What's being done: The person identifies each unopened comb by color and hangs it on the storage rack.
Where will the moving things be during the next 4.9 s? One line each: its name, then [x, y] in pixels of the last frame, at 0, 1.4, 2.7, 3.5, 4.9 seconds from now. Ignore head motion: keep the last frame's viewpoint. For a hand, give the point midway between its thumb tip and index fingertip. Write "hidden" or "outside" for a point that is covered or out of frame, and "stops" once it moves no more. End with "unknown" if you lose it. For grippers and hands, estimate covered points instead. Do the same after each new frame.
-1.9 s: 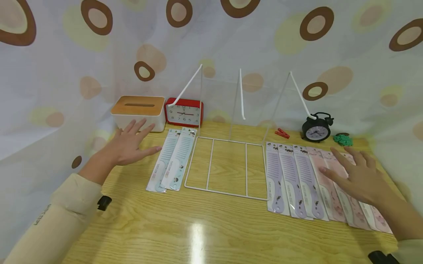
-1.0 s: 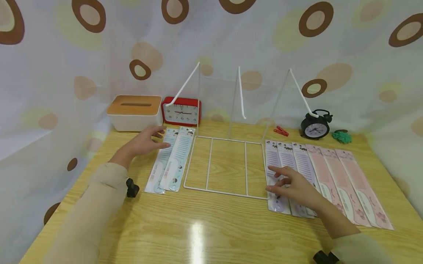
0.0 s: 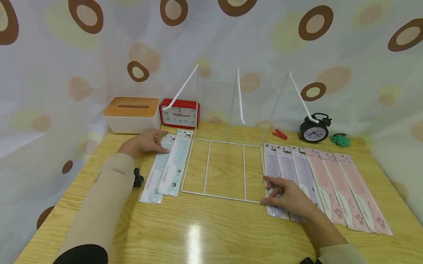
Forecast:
packaged light blue comb: [157, 168] [164, 160] [201, 114] [204, 102] [204, 102]
packaged light blue comb: [176, 162] [176, 162] [176, 162] [176, 162] [171, 180]
left hand: [175, 141] [158, 118] [195, 77] [192, 115] [177, 137]

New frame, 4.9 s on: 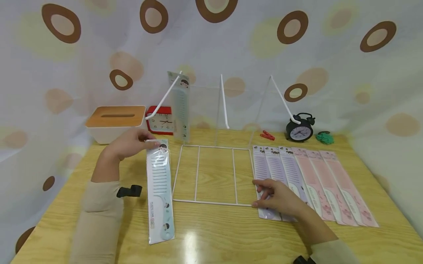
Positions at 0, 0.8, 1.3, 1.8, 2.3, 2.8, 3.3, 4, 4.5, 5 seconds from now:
packaged light blue comb: [160, 189] [163, 163] [158, 163] [168, 134] [175, 121] stops
packaged purple comb: [263, 175] [263, 175] [263, 175] [263, 175] [263, 175] [263, 175] [263, 175] [263, 175] [266, 181] [266, 185]
packaged purple comb: [278, 175] [278, 175] [278, 175] [278, 175] [278, 175] [278, 175] [278, 175] [278, 175] [278, 175] [287, 194]
left hand: [165, 144] [152, 119] [159, 117] [169, 121] [176, 123] [177, 125] [174, 126] [185, 184] stops
right hand: [255, 189] [256, 190] [255, 191] [255, 191] [256, 191] [256, 191] [256, 190] [260, 159] [260, 157] [261, 148]

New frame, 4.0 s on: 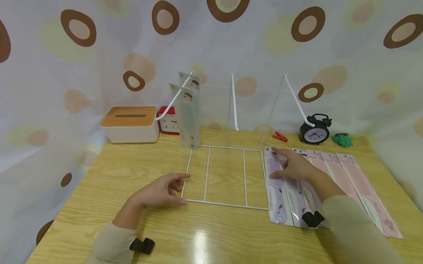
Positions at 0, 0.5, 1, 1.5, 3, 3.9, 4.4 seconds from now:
packaged purple comb: [277, 185] [277, 185] [277, 188] [275, 181] [231, 160] [227, 118] [227, 115]
packaged purple comb: [295, 191] [295, 191] [299, 199] [301, 205] stops
right hand: [272, 161] [271, 159] [273, 149] [279, 133] [245, 116] [248, 99] [273, 134]

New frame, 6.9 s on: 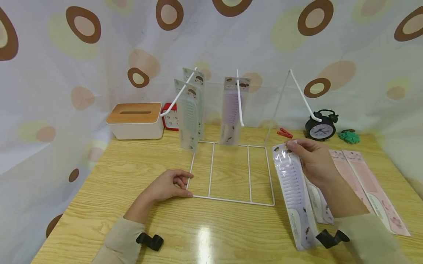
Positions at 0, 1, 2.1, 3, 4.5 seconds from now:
packaged purple comb: [295, 194] [243, 163] [231, 126] [227, 121] [227, 121]
packaged purple comb: [318, 199] [318, 199] [318, 199] [318, 199] [308, 186]
right hand: [289, 143] [249, 118] [252, 101] [290, 141] [298, 139]

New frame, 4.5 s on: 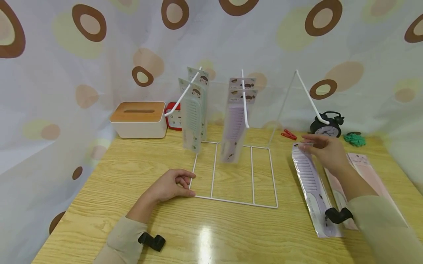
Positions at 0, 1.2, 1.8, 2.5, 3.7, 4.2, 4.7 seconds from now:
packaged purple comb: [313, 188] [257, 182] [241, 172] [237, 152] [237, 145] stops
right hand: [302, 141] [268, 142] [252, 124] [259, 127] [301, 151] [321, 152] [317, 156]

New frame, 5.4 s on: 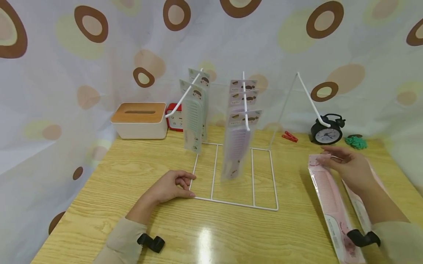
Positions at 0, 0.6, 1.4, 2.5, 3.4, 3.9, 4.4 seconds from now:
packaged pink comb: [332, 203] [324, 191] [298, 152] [287, 118] stops
packaged pink comb: [359, 205] [359, 205] [359, 205] [359, 205] [359, 205] [362, 196] [345, 199]
right hand: [320, 153] [341, 153] [326, 112] [318, 106] [339, 153] [337, 159] [322, 160]

